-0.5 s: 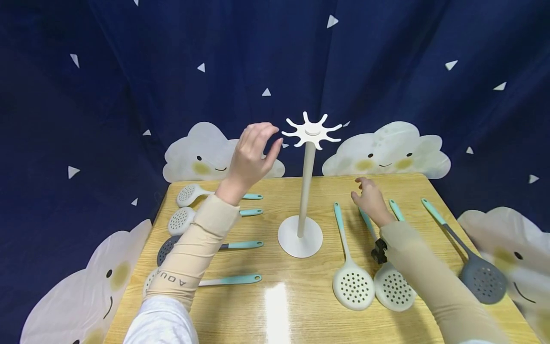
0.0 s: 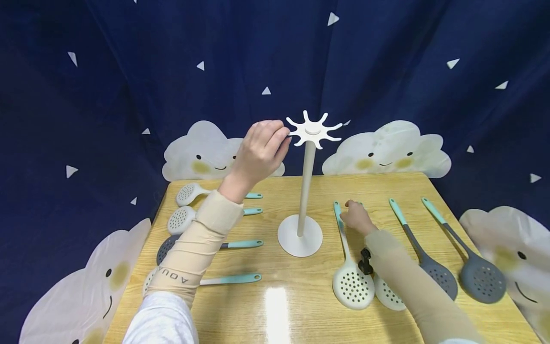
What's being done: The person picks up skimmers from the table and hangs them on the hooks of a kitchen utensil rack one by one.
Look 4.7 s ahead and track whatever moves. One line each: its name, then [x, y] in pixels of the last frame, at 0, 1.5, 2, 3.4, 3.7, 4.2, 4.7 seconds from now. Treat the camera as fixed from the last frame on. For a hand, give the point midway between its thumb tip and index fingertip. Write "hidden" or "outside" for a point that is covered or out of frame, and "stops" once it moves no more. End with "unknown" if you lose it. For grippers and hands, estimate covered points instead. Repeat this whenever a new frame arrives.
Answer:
white skimmer with mint handle: [348, 258] [348, 255] [351, 239] [354, 186] [352, 186] [352, 187] [344, 189]
right hand: [346, 209] [342, 219] [344, 200] [351, 155] [350, 156] [348, 158] [340, 160]

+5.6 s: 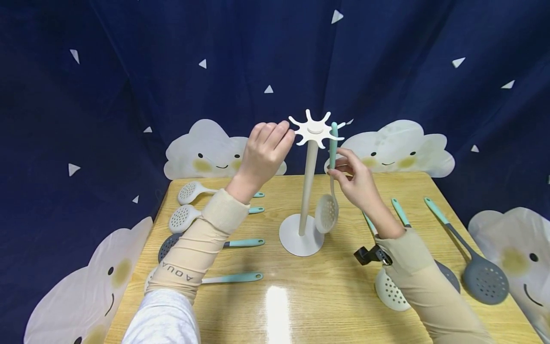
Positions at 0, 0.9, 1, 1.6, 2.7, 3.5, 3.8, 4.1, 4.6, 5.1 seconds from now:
white skimmer with mint handle: [387, 273] [387, 273] [387, 273] [387, 273] [387, 273] [381, 263] [379, 261] [377, 246] [367, 221] [359, 200]
right hand: [333, 161] [328, 162] [329, 162] [358, 172] [372, 220] [372, 223] [370, 221] [368, 212] [359, 188] [357, 168]

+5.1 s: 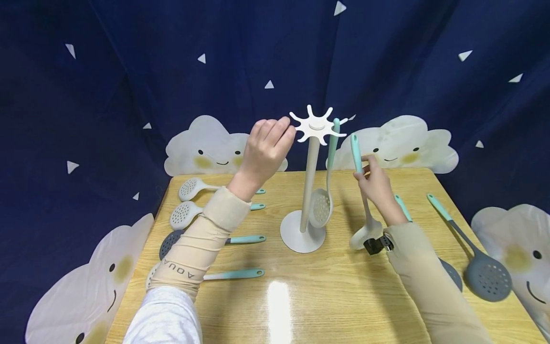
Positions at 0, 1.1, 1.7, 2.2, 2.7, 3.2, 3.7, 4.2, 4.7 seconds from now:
white skimmer with mint handle: [365, 204] [360, 192] [356, 199] [349, 202] [341, 202] [335, 199] [331, 197] stops
right hand: [360, 165] [360, 161] [352, 167] [345, 169] [336, 169] [334, 168] [331, 168] [331, 167] [351, 159]

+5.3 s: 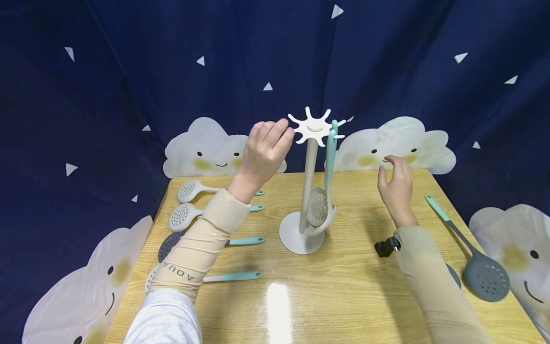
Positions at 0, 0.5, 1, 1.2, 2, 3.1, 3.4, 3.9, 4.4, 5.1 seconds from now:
dark gray skimmer with mint handle: [450, 271] [450, 271] [450, 271] [450, 271] [423, 245] [410, 219] [400, 206] [382, 190] [372, 189] [353, 203]
right hand: [386, 163] [409, 194] [415, 220] [412, 222] [413, 226] [400, 197] [396, 186] [388, 175] [380, 173] [355, 188]

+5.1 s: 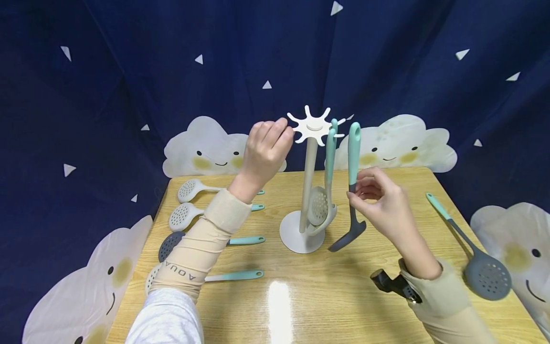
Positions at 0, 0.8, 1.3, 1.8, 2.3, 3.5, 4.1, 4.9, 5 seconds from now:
dark gray skimmer with mint handle: [352, 204] [332, 213] [324, 211] [320, 206] [316, 203] [315, 200] stops
left hand: [293, 131] [292, 130] [293, 130] [293, 130] [293, 130] [292, 131] [282, 150] [292, 209] [293, 214]
right hand: [355, 188] [332, 198] [326, 196] [323, 192] [321, 189] [322, 188] [356, 186] [322, 229] [317, 232]

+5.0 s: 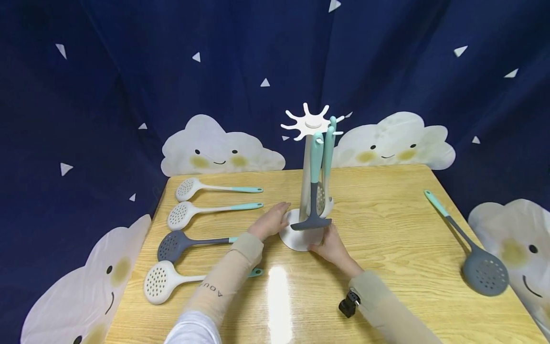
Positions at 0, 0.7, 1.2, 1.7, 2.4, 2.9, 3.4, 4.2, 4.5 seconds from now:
white skimmer with mint handle: [321, 188] [321, 188] [322, 188] [322, 185] [315, 176] [312, 172] stops
white skimmer with mint handle: [327, 190] [327, 190] [326, 190] [327, 187] [327, 182] [317, 180] stops
dark gray skimmer with mint handle: [314, 197] [314, 197] [313, 197] [316, 195] [321, 193] [324, 189] stops
left hand: [292, 212] [293, 224] [294, 224] [294, 226] [292, 228] [294, 231] [295, 233] [295, 236] [291, 226]
right hand: [316, 230] [308, 238] [308, 237] [308, 235] [310, 235] stops

